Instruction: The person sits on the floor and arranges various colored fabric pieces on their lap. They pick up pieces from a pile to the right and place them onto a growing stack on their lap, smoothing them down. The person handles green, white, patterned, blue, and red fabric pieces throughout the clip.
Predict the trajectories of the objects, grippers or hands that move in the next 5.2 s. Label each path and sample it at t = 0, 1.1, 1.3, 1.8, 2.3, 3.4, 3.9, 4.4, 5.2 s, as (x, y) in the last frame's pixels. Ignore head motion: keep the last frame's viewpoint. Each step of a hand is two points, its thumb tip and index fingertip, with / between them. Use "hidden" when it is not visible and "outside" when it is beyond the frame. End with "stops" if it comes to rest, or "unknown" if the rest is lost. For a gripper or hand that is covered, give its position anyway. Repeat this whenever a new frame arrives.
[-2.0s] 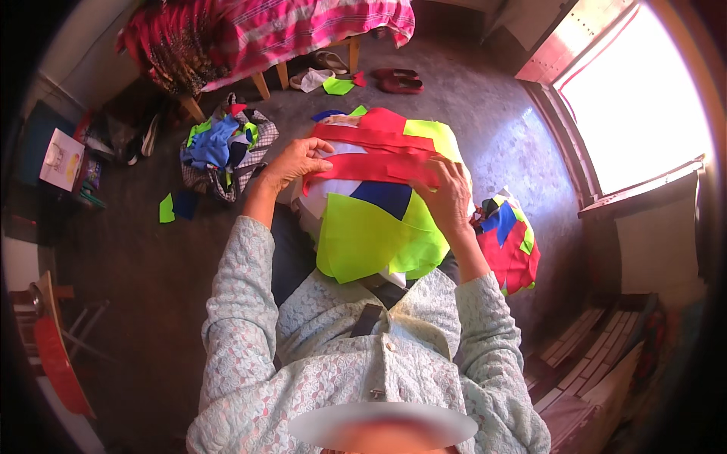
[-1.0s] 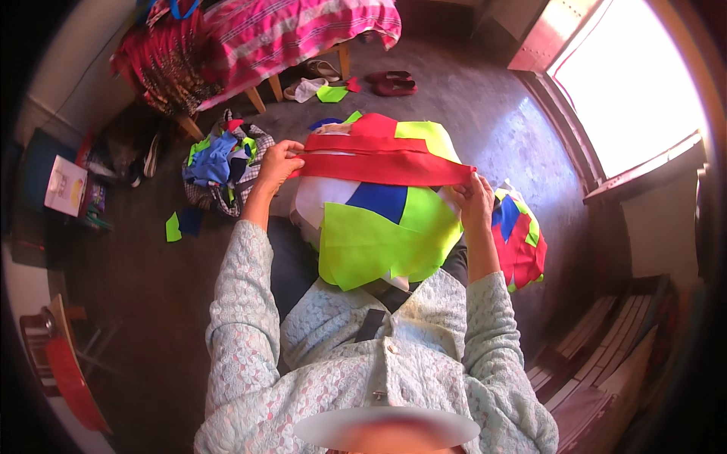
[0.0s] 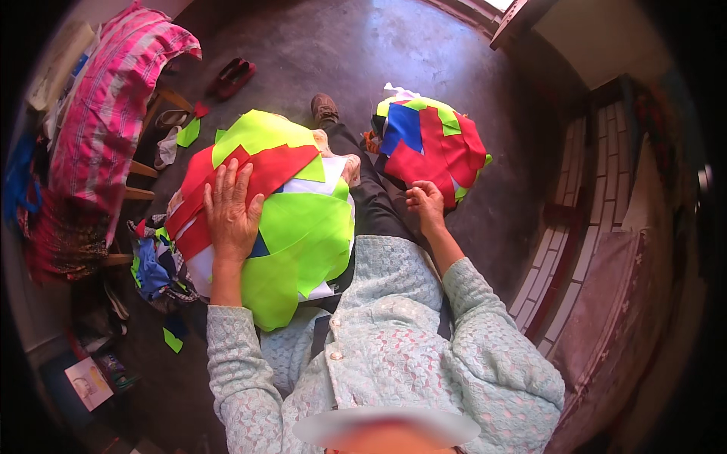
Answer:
wide red fabric strip: (434, 153) (436, 161) (439, 159) (470, 149) (337, 201) (250, 220) (259, 215) stops
rounded red fabric piece: (406, 166) (406, 166) (406, 166) (406, 166) (406, 166) (406, 166) (406, 166) (409, 166) (424, 154)
left hand: (262, 196)/(249, 166) (259, 195)/(248, 166) (260, 194)/(248, 165) (263, 193)/(244, 163) (348, 242)/(297, 201) (196, 285)/(186, 262) (261, 216)/(240, 191) stops
right hand: (415, 186)/(414, 182) (441, 198)/(449, 201) (452, 191)/(458, 194) (508, 141)/(505, 139) (383, 207)/(370, 198) (300, 185)/(302, 167) (308, 182)/(310, 171) (424, 175)/(428, 168) (428, 152)/(432, 150)

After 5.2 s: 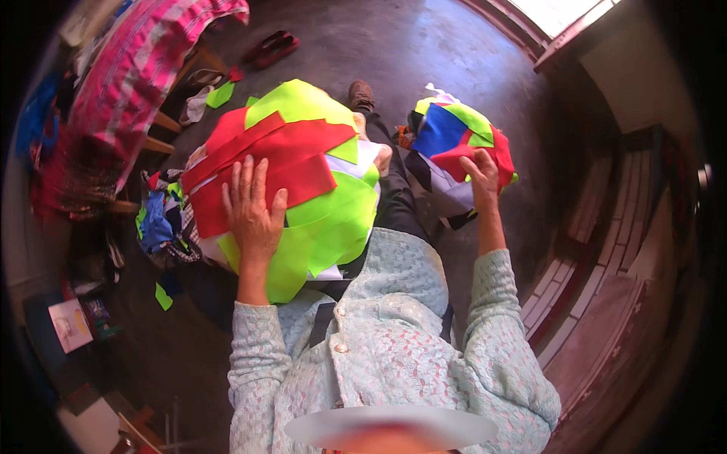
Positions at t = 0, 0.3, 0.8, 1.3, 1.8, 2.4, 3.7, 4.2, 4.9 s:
rounded red fabric piece: (457, 160) (419, 177) (294, 266) (239, 233) (252, 243) stops
blue fabric piece: (438, 129) (438, 129) (438, 129) (438, 129) (438, 129) (439, 135) (300, 110) (287, 113) (287, 113)
left hand: (284, 191)/(266, 161) (280, 196)/(256, 170) (272, 266)/(282, 245) (216, 227)/(203, 215) (238, 201)/(212, 183) (243, 201)/(223, 180) (256, 194)/(231, 176) (252, 195)/(229, 176) (243, 198)/(222, 177)
right hand: (461, 159)/(465, 158) (451, 188)/(445, 159) (315, 266)/(319, 252) (312, 225)/(308, 210) (438, 194)/(437, 191) (445, 155)/(455, 160) (327, 108)/(318, 97) (295, 109)/(297, 73) (359, 125)/(361, 101)

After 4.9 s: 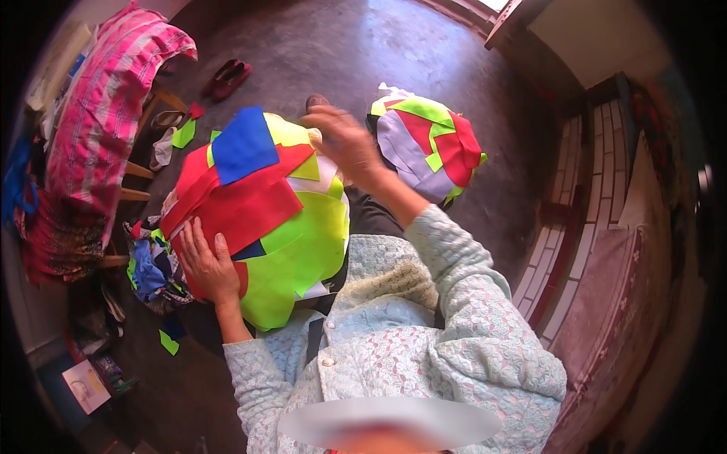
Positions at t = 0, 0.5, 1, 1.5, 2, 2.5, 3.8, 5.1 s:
small red fabric piece: (466, 138) (463, 137) (467, 132) (272, 136) (267, 199) (282, 204) (293, 227) (293, 227)
broad red fabric patch: (453, 157) (453, 157) (453, 157) (453, 157) (453, 157) (453, 157) (453, 157) (346, 114)
left hand: (219, 235)/(196, 220) (215, 239)/(194, 222) (217, 239)/(196, 222) (225, 231)/(200, 217) (226, 230)/(199, 216) (266, 215)/(274, 206) (272, 236)/(256, 212) (285, 229)/(261, 199)
right hand: (312, 142)/(309, 118) (459, 156)/(470, 145) (480, 124)/(479, 125) (314, 168)/(296, 162) (316, 205)/(307, 202) (315, 206)/(306, 201) (414, 174)/(413, 167) (371, 109)/(364, 90)

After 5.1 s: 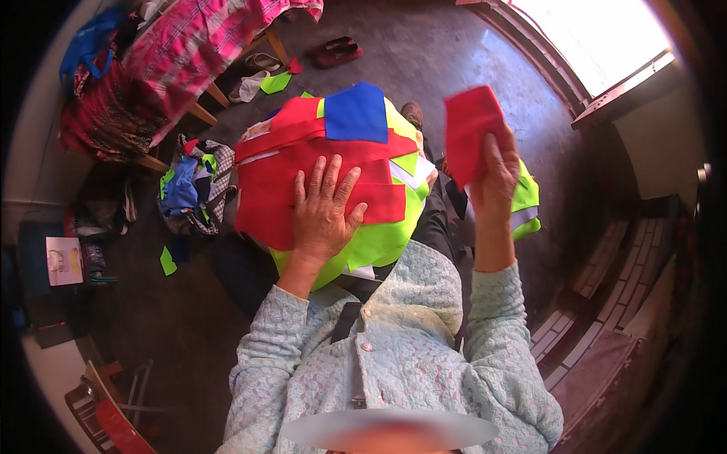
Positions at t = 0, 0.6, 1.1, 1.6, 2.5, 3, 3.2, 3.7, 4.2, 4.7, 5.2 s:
broad red fabric patch: (471, 133) (399, 158) stops
neon green triangular fabric piece: (525, 184) (525, 184) (525, 184) (525, 184) (510, 167) (506, 161) (523, 151) (472, 144) (342, 213) (246, 84) (267, 139)
left hand: (363, 205)/(356, 168) (366, 205)/(358, 169) (362, 204)/(356, 169) (356, 206)/(350, 170) (353, 210)/(343, 173) (354, 211)/(346, 177) (356, 209)/(348, 173) (365, 208)/(340, 163) (330, 227)/(333, 215) (242, 103)/(245, 95) (247, 161)/(241, 150)
right hand: (490, 139)/(490, 121) (407, 160)/(429, 125) (420, 154)/(440, 122) (353, 175)/(364, 135) (523, 189)/(529, 194) (525, 176)/(527, 179) (539, 155)/(538, 157) (522, 162)/(516, 146) (449, 211)/(438, 207) (446, 231)/(442, 230) (441, 227)/(437, 228)

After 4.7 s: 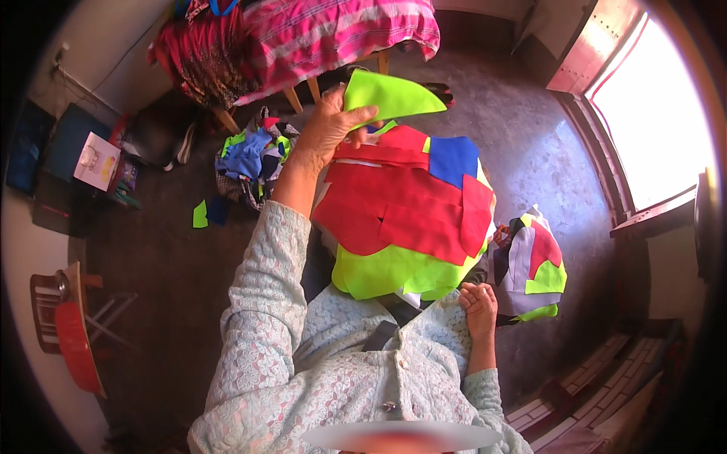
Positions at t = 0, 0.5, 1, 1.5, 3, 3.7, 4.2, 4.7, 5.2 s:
neon green triangular fabric piece: (389, 96) (362, 149) stops
pinkish-red oblong fabric piece: (544, 246) (544, 246) (544, 246) (544, 246) (556, 257) (580, 250) (471, 254) (419, 176) (392, 147)
left hand: (376, 109)/(377, 104) (338, 160)/(333, 148) (474, 391)/(489, 367) (516, 422)/(532, 416) (426, 210)/(423, 172) (435, 207)/(426, 167) (447, 254)/(464, 236) (425, 164)/(434, 154) (384, 150)/(382, 142)
right hand: (483, 289)/(480, 286) (479, 284)/(476, 283) (478, 285)/(475, 283) (487, 285)/(483, 284) (571, 264)/(571, 267) (587, 269)/(587, 262) (517, 269)/(514, 250) (505, 278)/(499, 271) (480, 283)/(477, 281)

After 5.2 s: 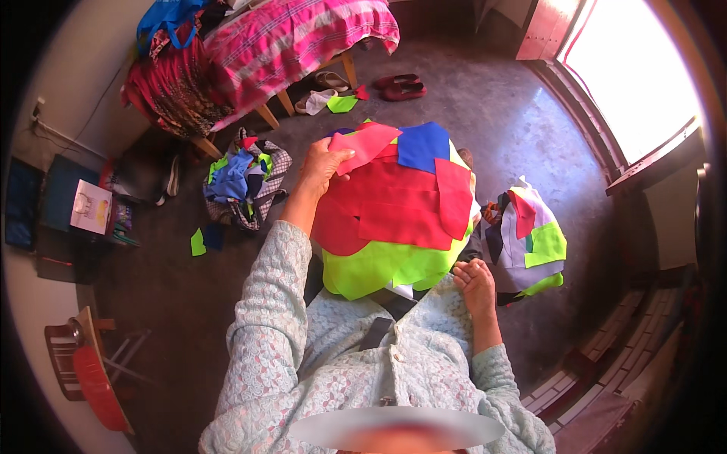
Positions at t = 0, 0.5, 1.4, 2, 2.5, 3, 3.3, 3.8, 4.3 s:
pinkish-red angular fabric piece: (523, 213) (523, 213) (521, 213) (519, 215) (524, 214) (440, 272) (409, 260) (423, 133) (393, 150)
left hand: (354, 150)/(351, 143) (324, 167)/(309, 158) (389, 176)/(379, 143) (394, 177)/(382, 144) (397, 170)/(380, 137) (445, 263)/(442, 251) (419, 249)/(416, 240) (416, 128)/(413, 96) (382, 170)/(355, 156)
right hand: (475, 265)/(472, 263) (473, 264)/(470, 262) (524, 229)/(532, 218) (531, 214)/(531, 214) (548, 213)/(542, 205) (471, 253)/(463, 253) (485, 255)/(479, 258) (467, 261)/(461, 266) (465, 261)/(460, 266)

